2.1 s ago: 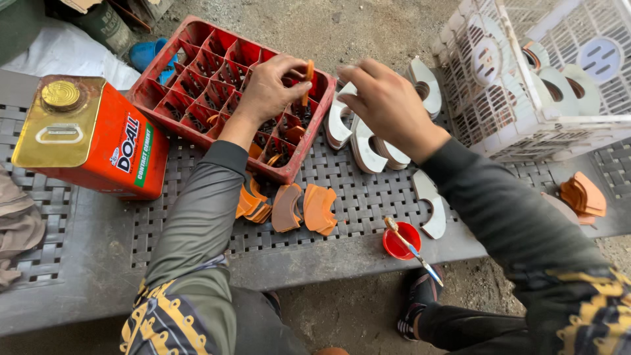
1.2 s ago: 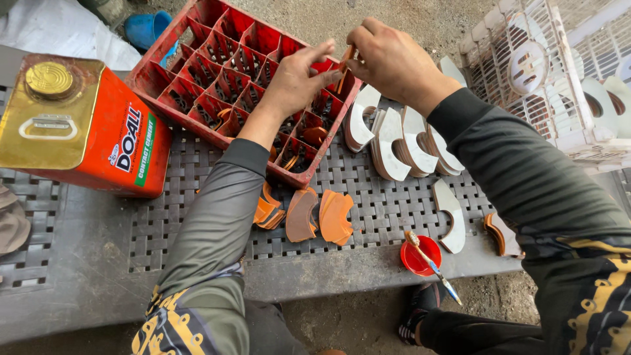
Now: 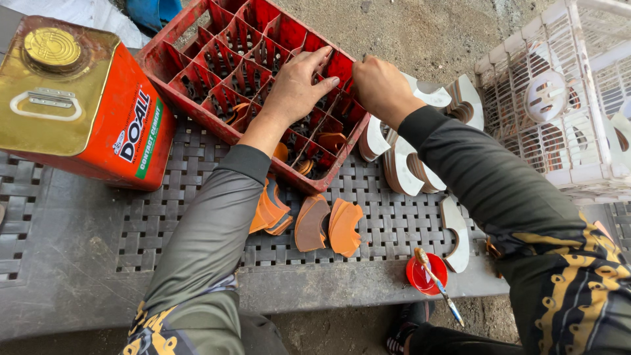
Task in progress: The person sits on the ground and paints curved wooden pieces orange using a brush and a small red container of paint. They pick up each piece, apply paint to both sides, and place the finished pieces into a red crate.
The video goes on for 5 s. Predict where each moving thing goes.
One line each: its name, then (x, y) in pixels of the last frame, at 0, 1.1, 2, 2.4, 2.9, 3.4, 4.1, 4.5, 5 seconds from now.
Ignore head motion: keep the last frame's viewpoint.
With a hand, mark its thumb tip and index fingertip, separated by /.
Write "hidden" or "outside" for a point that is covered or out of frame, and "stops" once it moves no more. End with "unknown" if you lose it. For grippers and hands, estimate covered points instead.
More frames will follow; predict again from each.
orange curved piece: (349, 86) hidden (352, 85) (376, 101) (376, 101) (376, 101) (376, 101) (376, 101) hidden
left hand: (336, 81)/(327, 46) (334, 84)/(325, 50) (330, 80)/(322, 49) (325, 62)/(317, 27) (384, 115)/(372, 113) (410, 342)/(419, 308) outside/(389, 324) (399, 338)/(392, 306) (355, 237)/(345, 230)
right hand: (360, 86)/(364, 79) (365, 85)/(364, 77) (355, 77)/(365, 70) (445, 135)/(459, 111) (546, 349)/(558, 335) (564, 354)/(571, 338) (508, 283)/(515, 273) (445, 264)/(470, 251) (490, 275)/(509, 261)

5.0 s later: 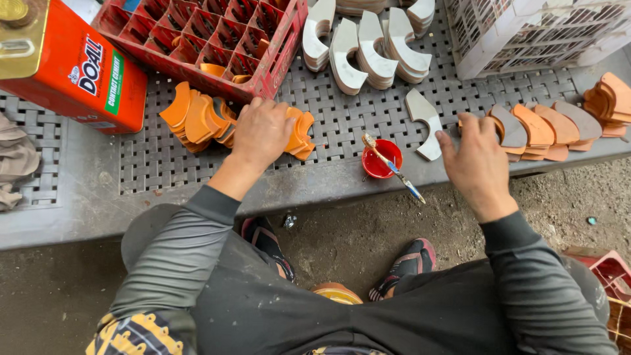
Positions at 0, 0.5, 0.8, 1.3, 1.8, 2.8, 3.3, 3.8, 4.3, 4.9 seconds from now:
pair of orange curved pieces: hidden hidden hidden (336, 201) (310, 192) (300, 184) (337, 199) (338, 205) stops
left hand: (292, 121)/(282, 116) (296, 113)/(290, 110) (302, 103)/(296, 96) (338, 200)/(340, 168) (311, 192)/(302, 160) (285, 172)/(288, 147) (321, 184)/(340, 175) (334, 188)/(347, 182) (318, 183)/(345, 186) (331, 190)/(351, 198)
right hand: (439, 134)/(462, 117) (441, 151)/(455, 131) (436, 158)/(444, 140) (335, 212)/(333, 193) (350, 207)/(349, 195) (356, 191)/(357, 192) (346, 209)/(351, 204) (343, 214)/(348, 216) (343, 214)/(345, 206) (350, 210)/(348, 201)

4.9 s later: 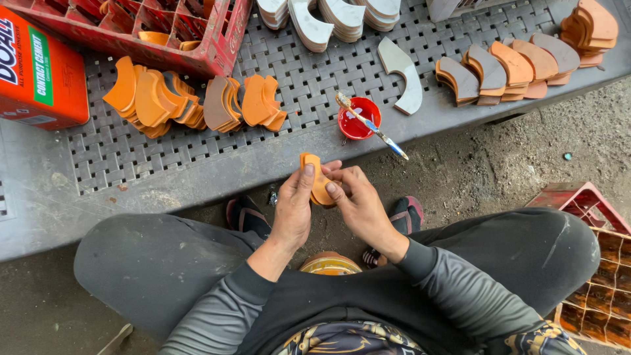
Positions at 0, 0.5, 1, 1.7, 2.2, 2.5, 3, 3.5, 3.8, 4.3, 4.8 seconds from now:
pair of orange curved pieces: (317, 179) (325, 175) (323, 169) (354, 157) (349, 152) (319, 147) (299, 142) (293, 142) (288, 139) (284, 133) (281, 136)
blue and white toothbrush: (373, 127) (373, 127) (373, 127) (371, 126) (383, 106) (398, 103) (391, 131) (386, 128) (401, 124) (407, 125) (410, 117)
left hand: (304, 167)/(328, 172) (310, 168)/(332, 154) (315, 169)/(330, 158) (356, 172)/(351, 149) (353, 167)/(349, 142) (313, 148)/(324, 135) (291, 146)/(296, 128) (282, 148)/(290, 128) (276, 146)/(283, 127) (276, 143)/(280, 123) (276, 147)/(276, 126)
right hand: (328, 185)/(326, 176) (344, 177)/(336, 178) (370, 155)/(377, 141) (381, 140)/(383, 136) (395, 129)/(387, 129) (416, 124)/(422, 112) (403, 137)/(415, 137) (402, 136)/(410, 127) (420, 136)/(426, 134) (435, 129)/(413, 144) (428, 132)/(410, 135)

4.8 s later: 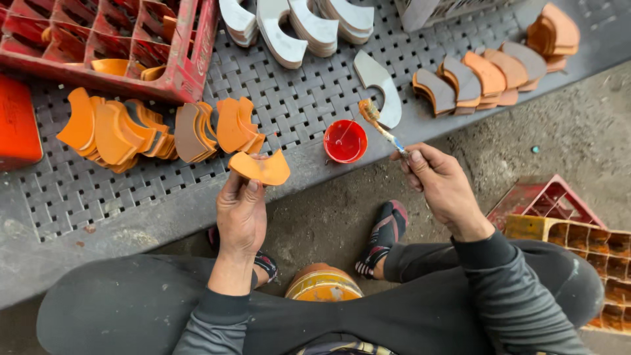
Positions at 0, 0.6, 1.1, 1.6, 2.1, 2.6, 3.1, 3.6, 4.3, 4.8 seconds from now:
pair of orange curved pieces: (261, 169) (274, 173) (276, 175) (275, 174) (275, 170) (275, 173) (277, 175) (274, 177) (284, 179) (285, 181)
blue and white toothbrush: (392, 139) (387, 155) (389, 158) (394, 148) (379, 160) (372, 156) (325, 199) (336, 189) (333, 192) (326, 198)
left hand: (257, 181)/(255, 158) (274, 189)/(264, 161) (272, 191)/(264, 164) (271, 190)/(265, 165) (275, 189)/(264, 161) (277, 189)/(267, 164) (277, 195)/(267, 169) (275, 196)/(266, 171) (280, 202)/(273, 174) (283, 203)/(274, 177)
right hand: (411, 152)/(394, 155) (403, 171)/(385, 170) (404, 168)/(388, 175) (410, 163)/(394, 175) (406, 170)/(379, 184) (381, 175)/(379, 178) (338, 211)/(339, 200) (343, 206)/(345, 199) (344, 203)/(348, 195) (336, 217)/(339, 206)

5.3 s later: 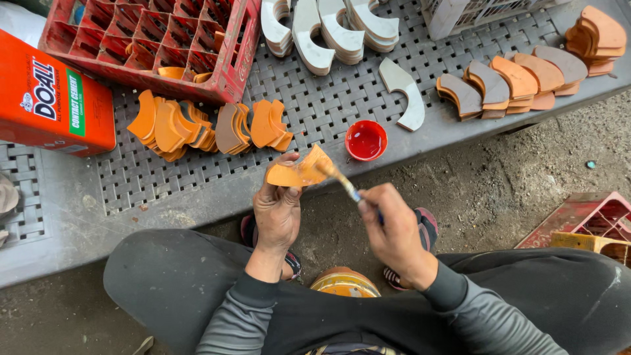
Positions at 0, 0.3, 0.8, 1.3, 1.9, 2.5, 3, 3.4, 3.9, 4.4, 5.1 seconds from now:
pair of orange curved pieces: (300, 171) (296, 168) (311, 185) (319, 194) (321, 198) (317, 199) (318, 201) (317, 196) (316, 194) (309, 194) (322, 203)
blue and white toothbrush: (350, 188) (354, 188) (353, 194) (350, 184) (356, 167) (352, 193) (362, 183) (353, 185) (348, 204) (352, 217) (359, 181)
left hand: (296, 190)/(292, 168) (292, 185)/(288, 163) (295, 187)/(307, 169) (300, 190)/(319, 179) (302, 194)/(322, 186) (296, 194)/(314, 187) (299, 196)/(321, 191) (296, 190)/(317, 184) (296, 190)/(317, 183) (289, 188)/(311, 181) (303, 199)/(325, 189)
right hand: (359, 207)/(361, 199) (360, 205)/(362, 197) (367, 201)/(364, 191) (362, 192)/(363, 184) (369, 177)/(371, 169) (368, 197)/(370, 189) (375, 193)/(374, 183) (368, 195)/(368, 186) (361, 211)/(360, 201) (370, 218)/(366, 206) (375, 190)/(378, 183)

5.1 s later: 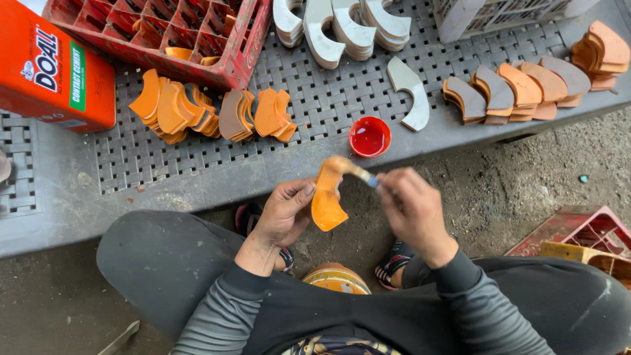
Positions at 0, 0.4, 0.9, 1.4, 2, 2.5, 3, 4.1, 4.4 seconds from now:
pair of orange curved pieces: (327, 195) (326, 183) (329, 184) (333, 192) (334, 209) (341, 185) (338, 183) (299, 161) (301, 164)
blue and white toothbrush: (367, 177) (383, 167) (359, 192) (369, 190) (371, 198) (365, 203) (368, 201) (437, 161) (416, 137)
left hand: (309, 190)/(331, 182) (309, 180)/(327, 166) (312, 185)/(325, 170) (301, 199)/(327, 172) (307, 201)/(312, 164) (323, 191)/(332, 180) (320, 186)/(327, 171) (301, 159)/(293, 147) (299, 161)/(299, 147)
right hand: (382, 187)/(385, 180) (376, 187)/(387, 163) (338, 216)/(351, 180) (348, 229)/(347, 197) (360, 248)/(349, 214) (353, 217)/(368, 183) (355, 212)/(367, 190) (412, 183)/(417, 181) (425, 145)/(433, 143)

